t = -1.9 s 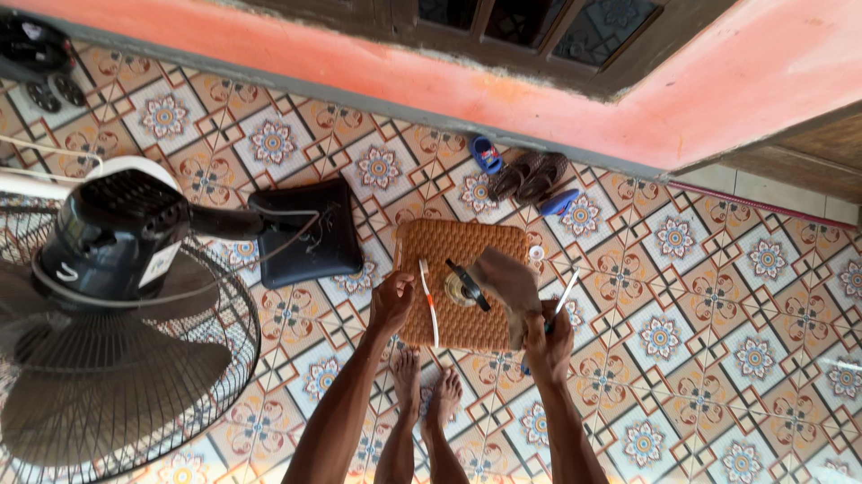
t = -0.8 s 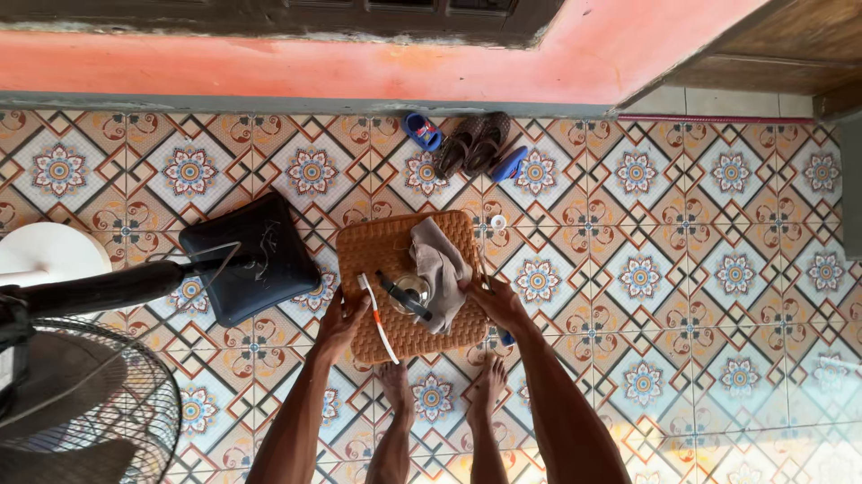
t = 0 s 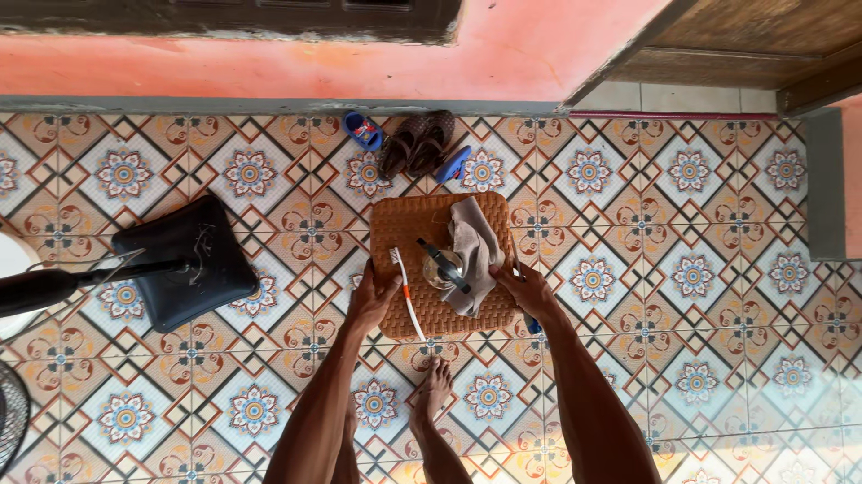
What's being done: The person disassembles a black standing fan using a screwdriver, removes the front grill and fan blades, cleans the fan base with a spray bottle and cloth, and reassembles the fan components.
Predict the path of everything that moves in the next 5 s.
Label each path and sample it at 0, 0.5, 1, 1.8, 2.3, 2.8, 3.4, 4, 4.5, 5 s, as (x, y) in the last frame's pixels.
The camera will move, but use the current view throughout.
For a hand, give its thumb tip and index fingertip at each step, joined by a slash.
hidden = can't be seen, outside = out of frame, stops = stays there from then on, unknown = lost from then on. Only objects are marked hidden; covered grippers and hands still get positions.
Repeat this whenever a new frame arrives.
brown plastic stool: (443, 266) (463, 263) (436, 271) stops
grey cloth: (474, 253) (503, 255) (493, 278) stops
blue-handled screwdriver: (524, 296) (551, 299) (520, 237) outside outside outside outside outside outside outside
black standing fan: (27, 296) (27, 296) (27, 296) outside outside outside outside outside outside outside
round wire front grill: outside outside outside outside outside outside outside (68, 301) (61, 250) (108, 270)
white and orange toothbrush: (407, 293) (435, 289) (417, 291) stops
spray bottle with black trigger: (443, 268) (474, 261) (464, 263) stops
left hand: (401, 278)/(376, 255) (426, 271)/(404, 253) (350, 281)/(331, 254) outside outside outside outside outside outside outside
right hand: (493, 271)/(500, 271) (536, 266)/(554, 261) (501, 210)/(499, 207) outside outside outside outside outside/(7, 439) outside outside

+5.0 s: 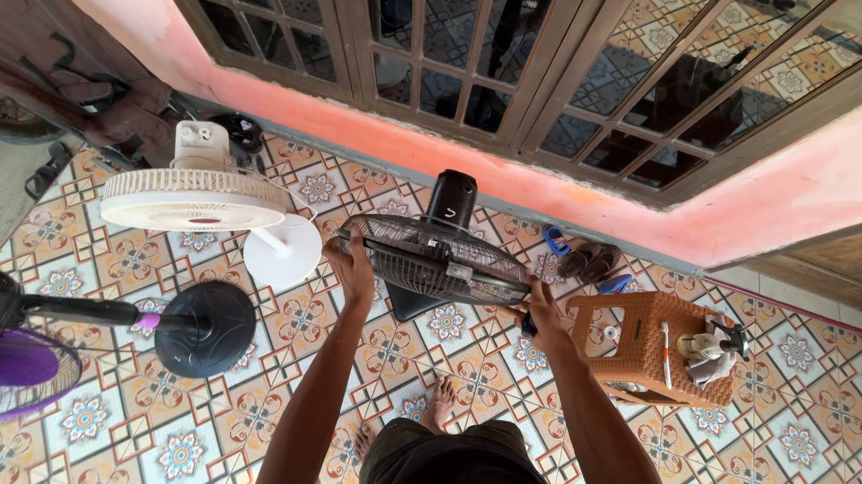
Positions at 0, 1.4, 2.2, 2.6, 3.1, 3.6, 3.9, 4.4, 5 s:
blue-handled screwdriver: (529, 309) (535, 319) (560, 298) (541, 295) (531, 320) (528, 333) (526, 322) (518, 312) (520, 310)
black standing fan: (447, 222) (453, 231) (454, 235) (453, 223) (458, 238) (457, 240) (453, 242) (445, 243) (446, 246)
round wire front grill: (431, 273) (434, 283) (433, 285) (433, 273) (438, 294) (438, 294) (432, 297) (424, 297) (424, 299)
left hand: (358, 232)/(337, 236) (370, 245)/(354, 236) (466, 308)/(461, 271) (463, 283)/(457, 249) (464, 314)/(464, 290) (460, 308)/(464, 291) (461, 309)/(464, 298) (452, 303)/(456, 295) (453, 304)/(457, 295)
right hand: (536, 273)/(526, 278) (536, 283)/(530, 289) (561, 302)/(560, 281) (548, 303)/(538, 285) (546, 330)/(536, 321) (539, 341)/(533, 332) (542, 334)/(536, 319) (537, 304)/(546, 327) (558, 309)/(548, 314)

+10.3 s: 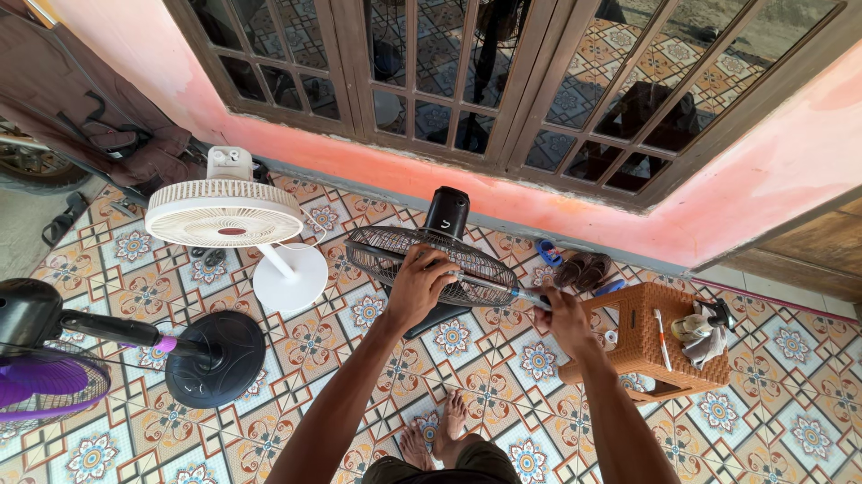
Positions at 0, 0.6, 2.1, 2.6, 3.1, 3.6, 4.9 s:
blue-handled screwdriver: (513, 292) (517, 287) (535, 289) (453, 273) (457, 267) (482, 265) (491, 328)
round wire front grill: (430, 280) (433, 279) (433, 278) (432, 275) (432, 278) (439, 278) (449, 279)
left hand: (451, 278)/(455, 271) (453, 278)/(457, 271) (439, 274)/(377, 254) (441, 279)/(392, 262) (434, 281)/(384, 264) (462, 276)/(455, 255) (454, 267)/(455, 261)
right hand: (546, 284)/(531, 293) (557, 278)/(537, 274) (534, 301)/(538, 305) (467, 284)/(468, 266) (463, 286)/(469, 263) (487, 283)/(498, 267) (490, 334)/(491, 349)

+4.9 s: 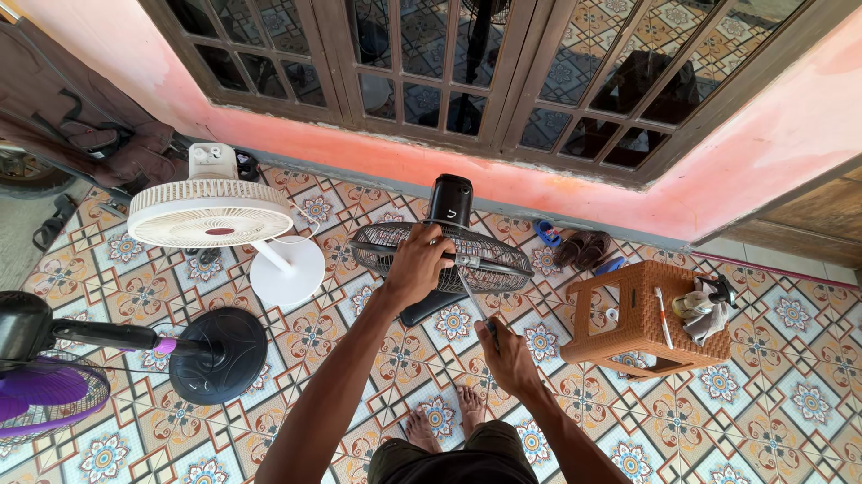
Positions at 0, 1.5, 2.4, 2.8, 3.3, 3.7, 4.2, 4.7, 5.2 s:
blue-handled screwdriver: (485, 319) (481, 335) (465, 332) (503, 368) (557, 382) (628, 423) outside outside outside
round wire front grill: (440, 272) (452, 328) (444, 328) (446, 327) (473, 363) (538, 383) (612, 426) (610, 463) (589, 436)
left hand: (445, 259)/(445, 253) (452, 252)/(450, 244) (451, 332)/(446, 335) (434, 311)/(436, 315) (512, 385)/(509, 385) (464, 376)/(446, 361) (526, 421)/(522, 411) (543, 445)/(536, 434) (534, 420)/(523, 408)
right hand: (484, 325)/(486, 339) (485, 345)/(483, 352) (466, 341)/(468, 351) (504, 364)/(507, 374) (539, 359)/(545, 374) (613, 410)/(603, 396) (705, 476)/(692, 458) outside outside

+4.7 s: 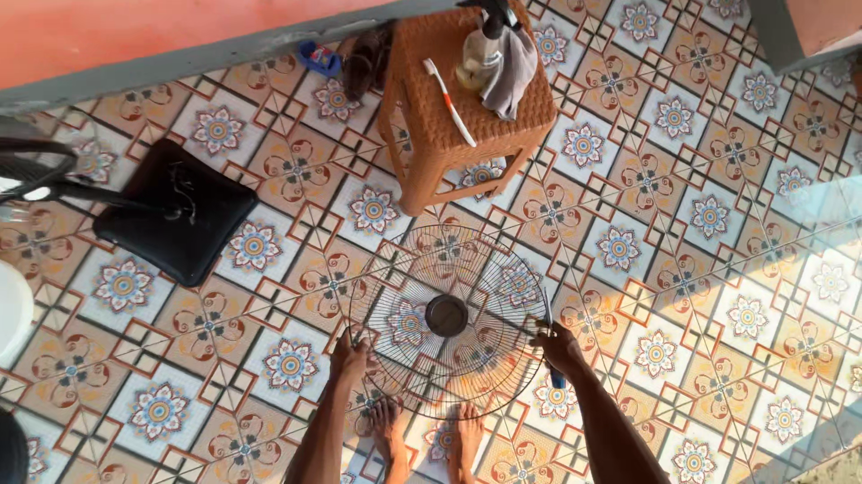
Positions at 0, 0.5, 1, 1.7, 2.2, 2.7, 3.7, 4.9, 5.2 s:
blue-handled screwdriver: (552, 350) (524, 304) (518, 304) (410, 378) (180, 395) outside outside outside outside
black standing fan: (27, 175) (27, 175) (27, 175) (27, 175) (27, 175) (27, 175) outside outside outside
round wire front grill: (446, 316) (448, 282) (452, 267) (456, 282) stops
left hand: (369, 339)/(363, 329) (389, 296)/(375, 289) (403, 307)/(379, 293) (378, 351)/(342, 336) (135, 391)/(131, 372) outside outside outside outside
right hand: (541, 337)/(538, 329) (514, 303)/(513, 295) (510, 302)/(512, 296) (399, 343)/(385, 349) (132, 385)/(143, 380) outside outside outside outside

